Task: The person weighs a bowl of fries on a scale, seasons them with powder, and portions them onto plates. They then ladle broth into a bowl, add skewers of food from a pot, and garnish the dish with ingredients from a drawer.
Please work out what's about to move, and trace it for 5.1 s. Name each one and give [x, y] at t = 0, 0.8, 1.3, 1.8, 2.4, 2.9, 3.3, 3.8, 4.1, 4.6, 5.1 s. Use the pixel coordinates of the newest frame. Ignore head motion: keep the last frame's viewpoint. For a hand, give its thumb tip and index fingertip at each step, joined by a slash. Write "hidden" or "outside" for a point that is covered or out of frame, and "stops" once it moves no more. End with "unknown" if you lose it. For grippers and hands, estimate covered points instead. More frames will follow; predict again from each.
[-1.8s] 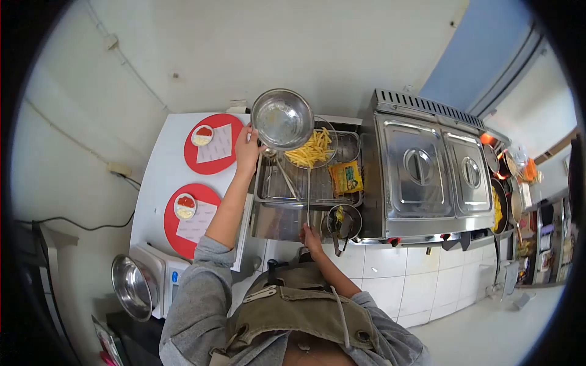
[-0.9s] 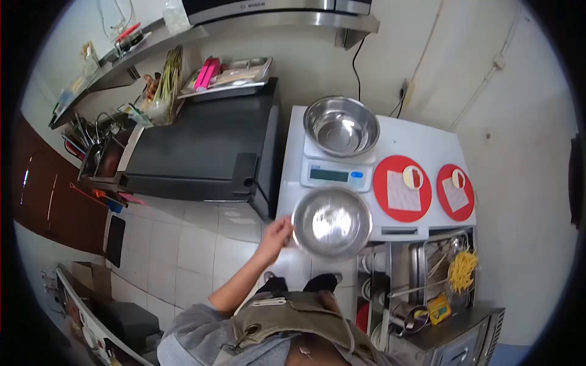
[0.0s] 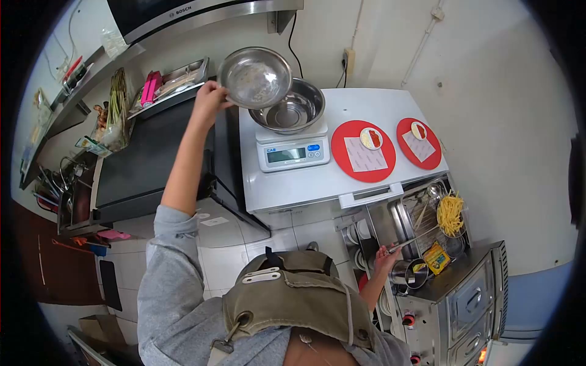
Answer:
shallow steel bowl: [255, 78] [151, 146] stops
long-handled wire skimmer: [448, 217] [452, 164] [333, 85] [308, 74] [364, 98] [449, 227] [452, 230] stops
batch of french fries: [450, 213] [449, 159] [323, 84] [283, 104] [286, 109] stops
left hand: [227, 89]/[224, 88] [127, 168]/[128, 170] [264, 123]/[260, 122] [249, 118]/[259, 118] [275, 172]/[282, 172] [326, 192]/[329, 194] [300, 154]/[303, 154] [268, 134]/[273, 134] [262, 132]/[268, 132] [253, 134]/[259, 132] [251, 128]/[256, 128]
right hand: [402, 248]/[390, 244] [418, 238]/[408, 246] [358, 183]/[355, 197] [347, 177]/[355, 181] [363, 201]/[356, 215] [400, 245]/[392, 249] [402, 237]/[397, 242] [424, 212]/[431, 212] [445, 194]/[446, 195] [444, 197]/[446, 199] [443, 204]/[444, 210]

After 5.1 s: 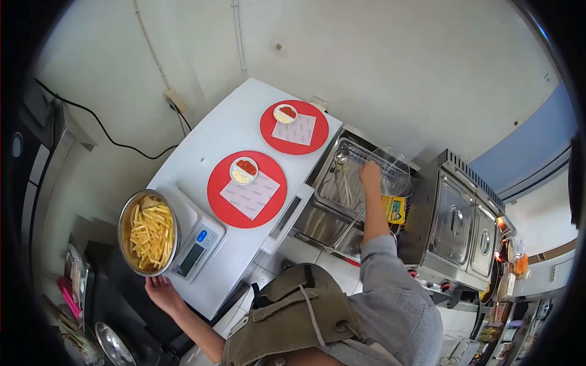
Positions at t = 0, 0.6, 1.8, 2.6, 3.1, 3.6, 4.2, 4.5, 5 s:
deep steel mixing bowl: [148, 232] [148, 232] [148, 232] [148, 232] [148, 232] [148, 232] [148, 232] [149, 234] outside
batch of french fries: [151, 233] [151, 233] [151, 233] [151, 233] [151, 233] [151, 233] [151, 233] [151, 236] outside
small steel ladle: [343, 170] [343, 170] [361, 167] [362, 163] hidden hidden hidden hidden hidden
left hand: [145, 280]/[149, 273] [145, 274]/[148, 266] [151, 281]/[153, 276] [160, 292]/[162, 290] [168, 293]/[165, 291] [141, 306]/[136, 301] [156, 270]/[162, 262] [163, 257]/[167, 249] outside
right hand: [360, 166]/[365, 169] [385, 230]/[377, 235] [350, 191]/[353, 190] [343, 166]/[343, 163] [332, 160]/[332, 153] [205, 230]/[200, 195] [312, 301]/[321, 309] [332, 308]/[327, 307] [261, 330]/[267, 322]

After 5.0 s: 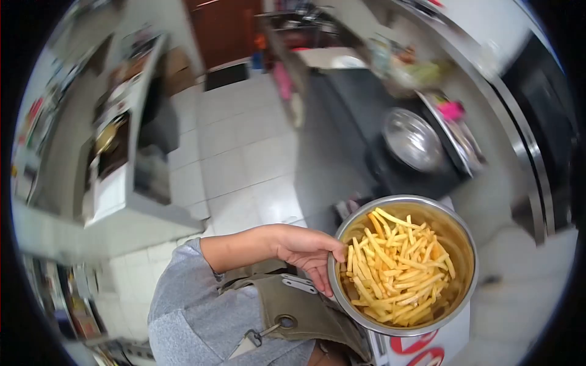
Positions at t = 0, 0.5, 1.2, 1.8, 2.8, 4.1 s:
deep steel mixing bowl: [403, 265] [145, 150] [81, 132] [100, 183] [62, 179] [62, 179]
batch of french fries: [399, 268] [142, 155] [80, 128] [98, 178] [55, 172] [55, 172]
rectangular steel seasoning pan: hidden hidden [56, 85] [57, 90] [73, 66] [105, 193]
steel pan lid: hidden hidden [54, 82] [55, 86] [70, 61] [71, 174]
left hand: [342, 257]/[349, 276] [145, 187]/[156, 185] [92, 151]/[97, 153] [122, 194]/[127, 198] [87, 190]/[86, 211] [98, 185]/[96, 190]
right hand: [346, 306]/[342, 309] [239, 220]/[252, 229] [108, 59]/[108, 64] [55, 86]/[57, 84] [76, 48]/[76, 52] [79, 168]/[67, 172]

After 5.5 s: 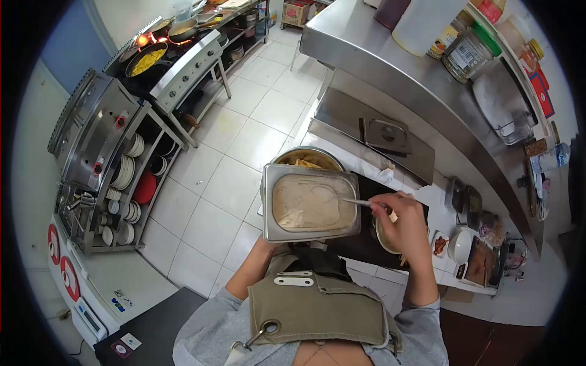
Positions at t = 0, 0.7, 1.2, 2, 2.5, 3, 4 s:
rectangular steel seasoning pan: [310, 202] [301, 200] [194, 190] [210, 186] [217, 183] [226, 188] [272, 199]
metal spoon: [348, 199] [331, 204] [334, 187] [345, 186] [322, 199] [351, 185] [321, 194]
left hand: [289, 205]/[293, 182] [294, 212]/[285, 179] [202, 215]/[182, 190] [214, 213]/[198, 186] [219, 211]/[204, 182] [228, 216]/[215, 185] [263, 214]/[252, 188]
right hand: [378, 208]/[377, 203] [365, 210]/[361, 208] [367, 193]/[364, 191] [373, 197]/[370, 197] [350, 207]/[348, 204] [370, 194]/[369, 191] [357, 197]/[354, 196]

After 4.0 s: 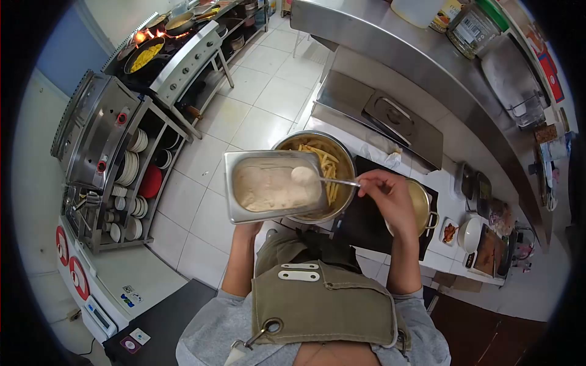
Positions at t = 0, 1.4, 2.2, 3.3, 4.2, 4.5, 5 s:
rectangular steel seasoning pan: [275, 186] [217, 182] [271, 178] [382, 200] [562, 154] [548, 145] [543, 140]
steel pan lid: [391, 116] [391, 116] [391, 116] [410, 199] hidden [560, 142] [562, 149]
metal spoon: [325, 179] [322, 196] [296, 173] hidden hidden hidden hidden
left hand: [265, 202]/[253, 175] [219, 208]/[205, 182] [265, 207]/[258, 174] [372, 220]/[383, 191] [373, 231]/[382, 148] [318, 202]/[297, 131] [250, 188]/[246, 184]
right hand: [363, 182]/[359, 181] [351, 193]/[349, 192] [336, 172]/[334, 167] [411, 220]/[414, 200] [571, 148]/[564, 155] [553, 131]/[557, 133] unknown

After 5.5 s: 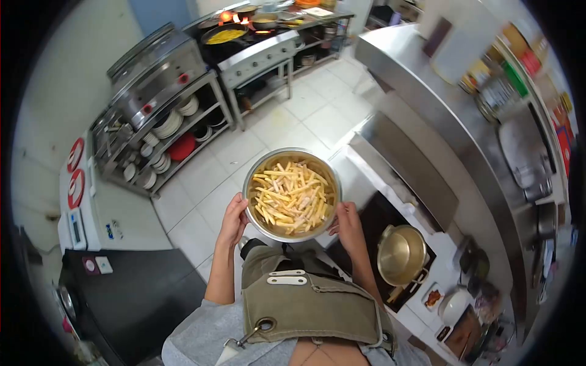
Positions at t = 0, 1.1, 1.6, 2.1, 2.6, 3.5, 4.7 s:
deep steel mixing bowl: [292, 195] [206, 161] [203, 170] [195, 163] [202, 166] [200, 163] [207, 171]
batch of french fries: [290, 196] [208, 154] [204, 169] [196, 160] [203, 162] [201, 159] [208, 170]
left hand: [243, 196]/[246, 199] [174, 172]/[177, 176] [175, 175]/[176, 181] [166, 177]/[168, 183] [173, 173]/[176, 178] [169, 178]/[171, 183] [180, 176]/[182, 181]
right hand: [339, 205]/[336, 208] [244, 167]/[245, 172] [240, 171]/[241, 177] [231, 168]/[233, 173] [237, 167]/[239, 173] [236, 169]/[237, 174] [240, 172]/[242, 178]

